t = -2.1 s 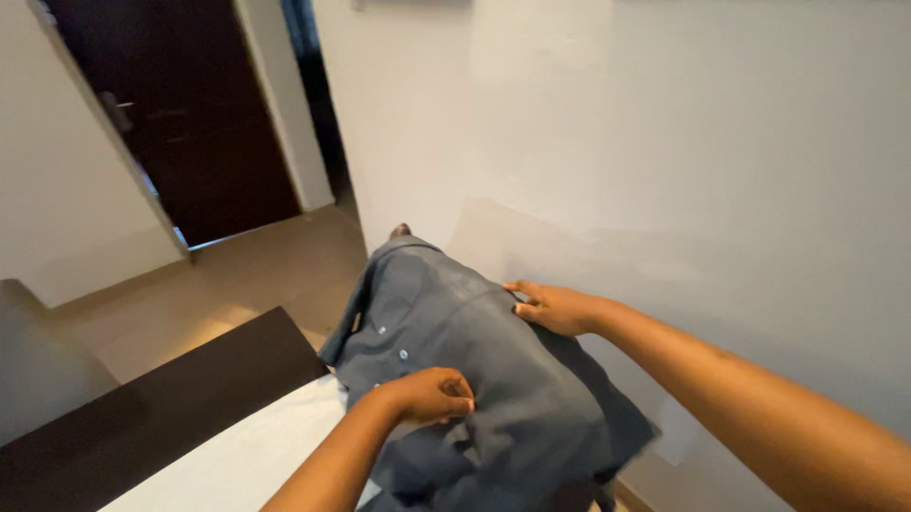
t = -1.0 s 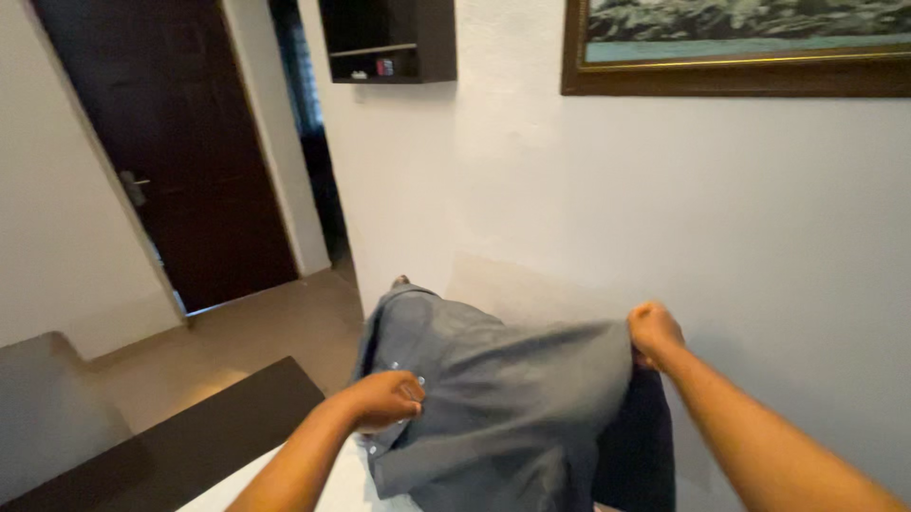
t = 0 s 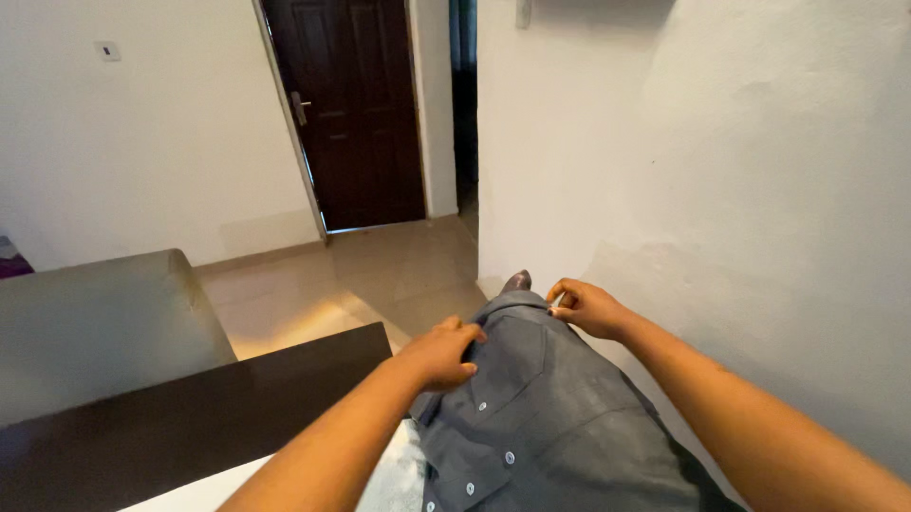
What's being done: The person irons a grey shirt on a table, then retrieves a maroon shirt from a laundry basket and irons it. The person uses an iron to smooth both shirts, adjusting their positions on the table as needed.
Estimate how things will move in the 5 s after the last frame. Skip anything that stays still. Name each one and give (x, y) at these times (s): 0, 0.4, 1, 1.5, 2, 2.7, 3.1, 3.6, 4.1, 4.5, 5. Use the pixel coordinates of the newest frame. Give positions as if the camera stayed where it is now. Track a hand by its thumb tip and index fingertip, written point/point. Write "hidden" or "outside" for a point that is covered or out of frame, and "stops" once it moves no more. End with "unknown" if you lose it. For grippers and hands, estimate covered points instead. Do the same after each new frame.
grey buttoned shirt: (541, 420) (545, 409) (559, 432) (598, 485) outside outside outside outside outside outside outside
left hand: (470, 373)/(480, 339) (426, 413)/(434, 395) (465, 443)/(467, 422) (547, 482)/(522, 407) outside/(571, 482) outside outside outside outside outside outside
right hand: (553, 313)/(549, 304) (586, 274)/(577, 270) (536, 317)/(534, 295) outside/(680, 440) outside outside outside outside outside outside outside

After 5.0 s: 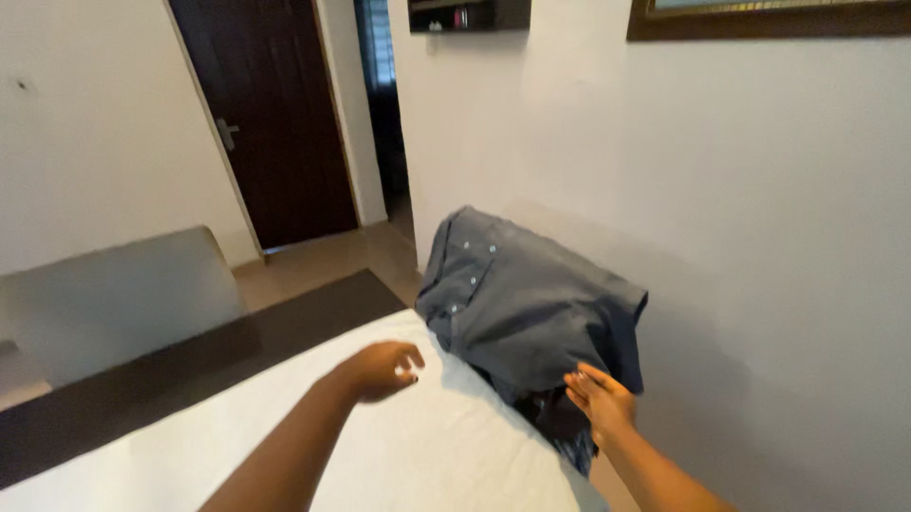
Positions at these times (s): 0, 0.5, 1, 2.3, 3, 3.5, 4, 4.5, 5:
grey buttoned shirt: (530, 302) (525, 302) (519, 262) stops
left hand: (412, 380)/(419, 367) (447, 402)/(451, 391) outside/(563, 500) outside outside outside outside outside outside
right hand: (579, 375)/(575, 367) (622, 392)/(612, 388) outside outside outside outside outside outside outside

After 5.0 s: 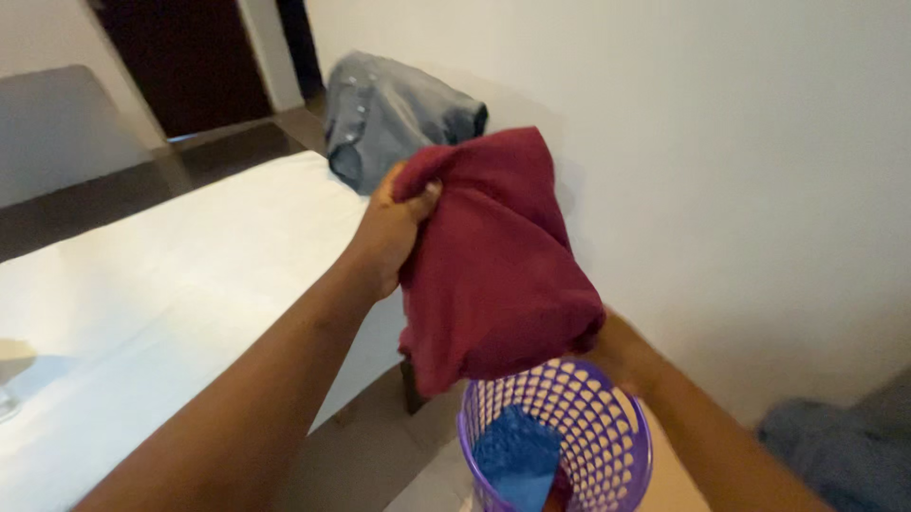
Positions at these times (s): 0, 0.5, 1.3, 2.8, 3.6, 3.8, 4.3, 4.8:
maroon shirt: (491, 256) (298, 215) (164, 211) (126, 186) (170, 191) (170, 192) (163, 237) (198, 217)
left hand: (434, 184)/(438, 166) (167, 162)/(171, 130) outside outside (146, 175)/(130, 163) (95, 162)/(106, 169) (94, 166)/(137, 180) (107, 128)/(135, 135)
right hand: (563, 309)/(541, 301) (325, 218)/(313, 209) (301, 104)/(292, 102) (281, 95)/(274, 94) (183, 56)/(171, 60) (221, 67)/(216, 61) (176, 183)/(164, 187) (200, 156)/(192, 159)

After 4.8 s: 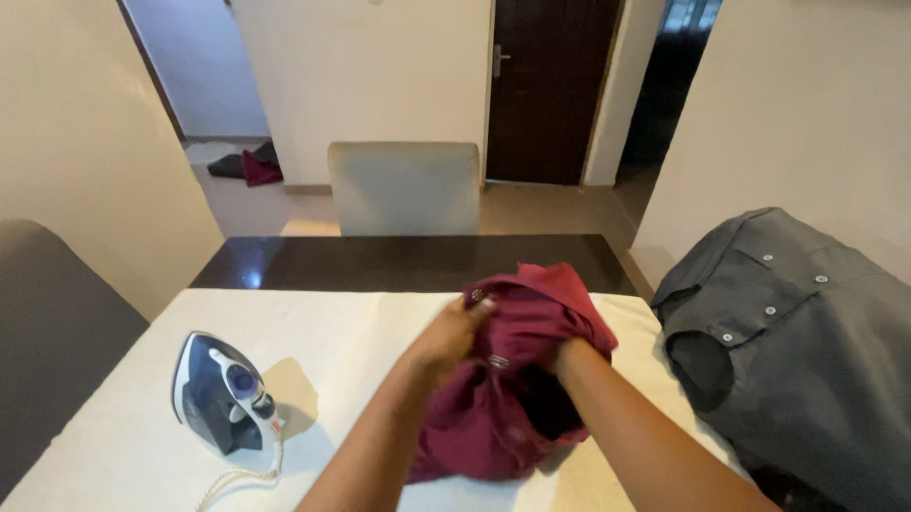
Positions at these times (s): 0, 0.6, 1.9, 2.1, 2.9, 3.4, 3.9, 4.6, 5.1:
maroon shirt: (505, 377) (517, 410) (530, 401) (526, 410) (487, 380) (501, 360) (493, 335) (499, 339) (519, 375)
left hand: (490, 295)/(506, 300) (506, 365)/(530, 347) (514, 343)/(523, 331) (501, 354)/(519, 362) (421, 328)/(425, 336) (501, 346)/(469, 310) (445, 320)/(467, 319) (407, 310)/(420, 308) (453, 333)/(440, 312)
right hand: (536, 300)/(525, 293) (515, 357)/(512, 334) (521, 341)/(518, 329) (498, 371)/(491, 361) (558, 298)/(519, 304) (547, 253)/(510, 246) (532, 293)/(506, 287) (627, 289)/(653, 280) (523, 292)/(509, 291)

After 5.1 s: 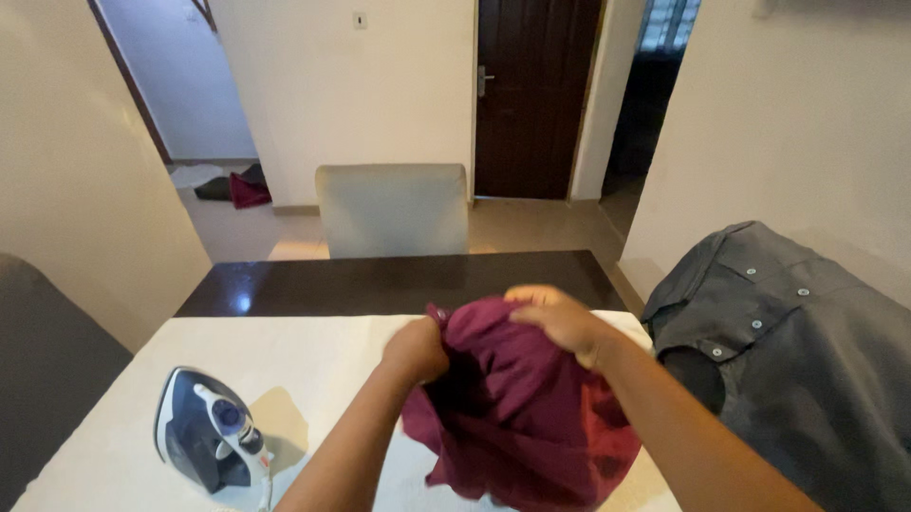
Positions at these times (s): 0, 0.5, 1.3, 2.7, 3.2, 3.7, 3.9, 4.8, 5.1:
maroon shirt: (515, 398) (497, 416) (513, 420) (515, 437) (509, 461) (492, 397) (513, 423) (536, 432) (557, 399)
left hand: (448, 356)/(435, 335) (464, 302)/(490, 325) (491, 295)/(535, 331) (481, 387)/(452, 337) (483, 377)/(477, 355) (418, 350)/(414, 349) (460, 371)/(459, 363) (491, 299)/(493, 305) (431, 335)/(431, 326)
right hand: (517, 315)/(504, 314) (489, 381)/(483, 384) (516, 295)/(488, 300) (525, 378)/(508, 339) (478, 408)/(478, 371) (511, 339)/(488, 329) (524, 334)/(495, 337) (504, 394)/(518, 347) (586, 346)/(551, 339)

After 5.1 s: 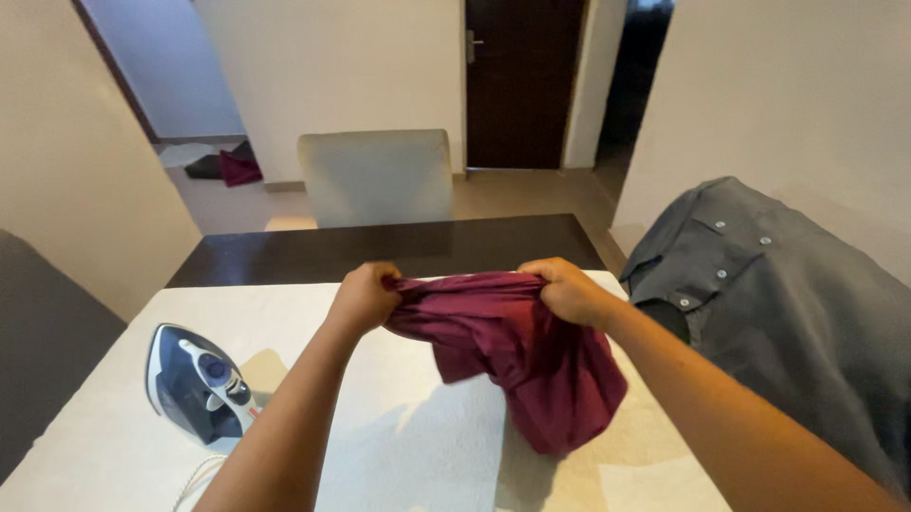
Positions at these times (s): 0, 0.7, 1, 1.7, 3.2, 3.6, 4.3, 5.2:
maroon shirt: (520, 348) (514, 351) (516, 358) (467, 349) (489, 286) (481, 253) (484, 193) (480, 240)
left hand: (398, 293)/(398, 285) (500, 280)/(521, 284) (491, 275)/(516, 289) (450, 252)/(465, 266) (436, 291)/(412, 267) (364, 134)/(374, 136) (337, 44)/(347, 42) (446, 275)/(456, 272)
right hand: (548, 298)/(514, 292) (445, 292)/(425, 287) (453, 275)/(431, 273) (459, 277)/(432, 286) (526, 185)/(503, 188) (583, 173)/(587, 165) (588, 127)/(570, 117) (518, 128)/(506, 132)

